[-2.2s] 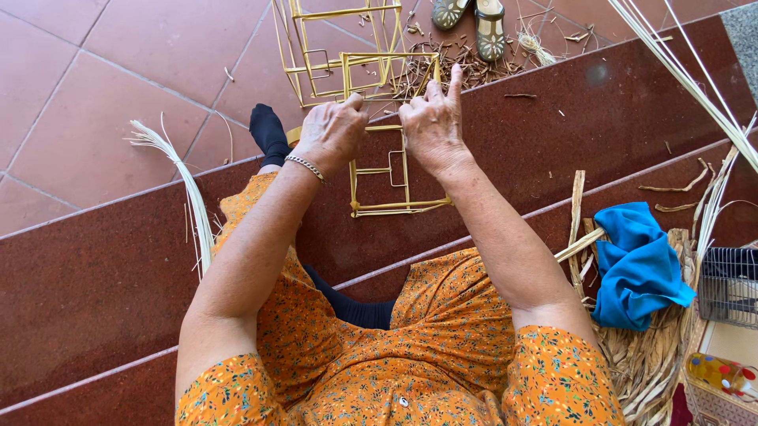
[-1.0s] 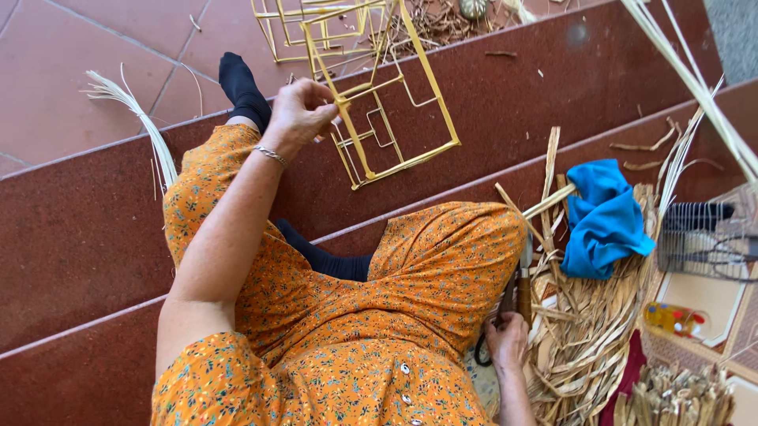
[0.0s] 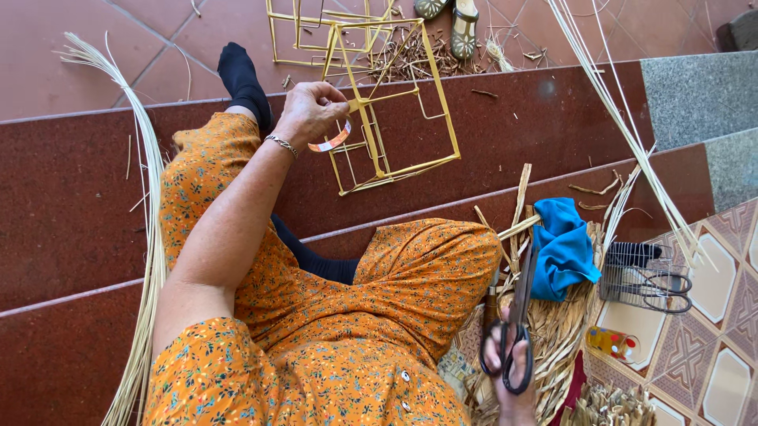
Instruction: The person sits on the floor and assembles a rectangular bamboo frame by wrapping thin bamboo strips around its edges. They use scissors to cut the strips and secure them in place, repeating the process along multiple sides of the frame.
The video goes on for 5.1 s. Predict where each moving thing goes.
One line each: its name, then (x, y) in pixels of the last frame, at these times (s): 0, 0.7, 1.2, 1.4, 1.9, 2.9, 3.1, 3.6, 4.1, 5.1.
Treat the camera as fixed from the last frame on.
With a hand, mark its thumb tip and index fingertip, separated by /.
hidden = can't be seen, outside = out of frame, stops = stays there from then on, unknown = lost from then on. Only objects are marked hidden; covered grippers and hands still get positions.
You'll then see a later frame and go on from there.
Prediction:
yellow rectangular box frame: (391, 106) (382, 106) (381, 104) (384, 104) (396, 114) (392, 116) (384, 105) (370, 115) (345, 123) (364, 118)
roll of yellow tape: (330, 134) (333, 135) (331, 142) (320, 149) (343, 145) (370, 149) (361, 138) (354, 101) (329, 104) (361, 168)
large black scissors: (515, 325) (394, 181) (381, 165) (392, 183) (510, 294) (465, 349) hidden hidden hidden hidden
left hand: (345, 109)/(342, 107) (351, 111)/(346, 109) (349, 120)/(345, 119) (341, 125)/(342, 126) (356, 111)/(352, 114) (377, 135)/(373, 135) (367, 111)/(363, 112) (354, 59)/(350, 63) (327, 66)/(323, 68) (361, 188)/(366, 152)
right hand: (527, 344)/(506, 314) (416, 169)/(384, 188) (386, 162)/(373, 174) (408, 194)/(383, 186) (495, 297)/(510, 287) (479, 281)/(485, 276) (434, 224)/(445, 209) (391, 196)/(385, 194) (394, 182)/(387, 184) (391, 163)/(394, 169)

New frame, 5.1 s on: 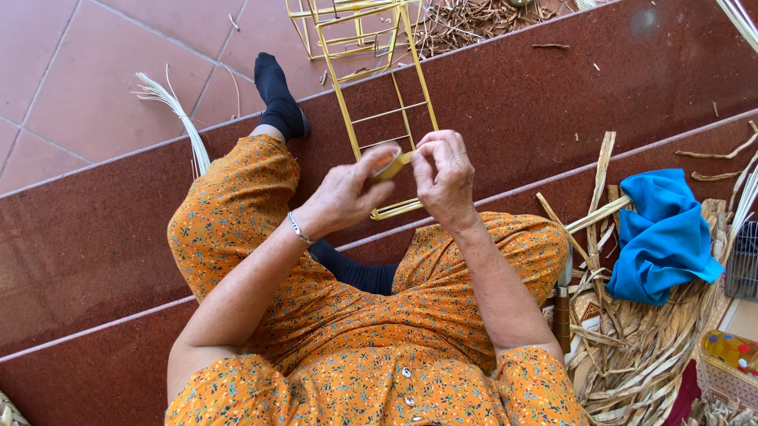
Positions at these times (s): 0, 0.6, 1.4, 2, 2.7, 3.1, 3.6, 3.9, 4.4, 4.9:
yellow rectangular box frame: (379, 106) (383, 114) (380, 115) (382, 114) (381, 120) (380, 123) (372, 121) (370, 123) (362, 134) (376, 126)
roll of yellow tape: (383, 163) (374, 146) (339, 143) (319, 149) (299, 155) (311, 158) (326, 161) (339, 174) (355, 143) (404, 130)
left hand: (386, 185)/(386, 144) (382, 124)/(377, 104) (354, 122)/(341, 120) (348, 129)/(338, 123) (348, 140)/(348, 139) (358, 144)/(343, 127) (320, 146)/(322, 144) (337, 151)/(336, 152) (331, 142)/(341, 151) (398, 124)/(397, 126)
right hand: (417, 151)/(421, 157) (430, 102)/(431, 108) (427, 104)/(441, 94) (428, 104)/(421, 103) (422, 108)/(420, 113) (417, 119)/(419, 117) (342, 144)/(344, 134) (335, 143)/(344, 144) (404, 109)/(403, 116) (438, 120)/(437, 123)

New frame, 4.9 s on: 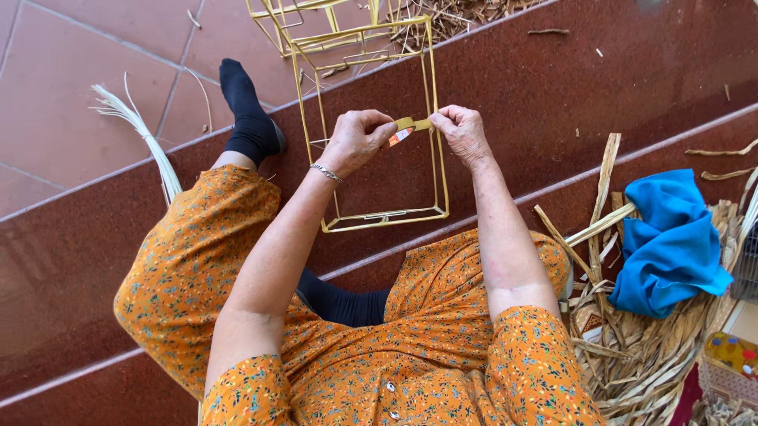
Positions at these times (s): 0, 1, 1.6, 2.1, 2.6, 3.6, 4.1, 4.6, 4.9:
yellow rectangular box frame: (372, 124) (383, 120) (373, 121) (371, 127) (372, 128) (367, 113) (389, 111) stops
roll of yellow tape: (399, 130) hidden (264, 152) (266, 152) (268, 168) (391, 112) hidden hidden hidden
left hand: (393, 125)/(393, 126) (320, 139)/(292, 135) (319, 142)/(315, 140) (315, 145)/(316, 143) (312, 147)/(311, 142) (387, 97)/(392, 105) (364, 127)/(332, 116) (353, 124)/(328, 101) (355, 127)/(350, 122)
right hand: (435, 115)/(433, 119) (444, 112)/(442, 114) (425, 120)/(428, 115) (426, 113)/(427, 122) (329, 146)/(326, 147) (409, 111)/(406, 112) (431, 112)/(437, 93) (431, 109)/(444, 95) (425, 122)/(429, 115)

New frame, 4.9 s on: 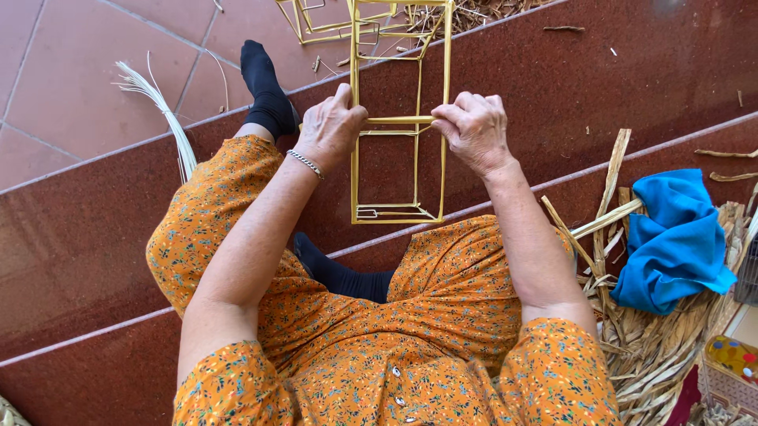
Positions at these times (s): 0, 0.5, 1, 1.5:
yellow rectangular box frame: (399, 109) (397, 112) (406, 116) (396, 88)
roll of yellow tape: hidden (305, 123) (332, 125) (355, 128)
large black scissors: hidden hidden (548, 315) (534, 304)
left hand: (363, 128)/(358, 123) (359, 121)/(360, 122) (374, 111)/(367, 109) (357, 109)/(357, 111)
right hand: (432, 125)/(437, 118) (427, 120)/(433, 119) (580, 260)/(580, 256) (523, 323)/(537, 310)

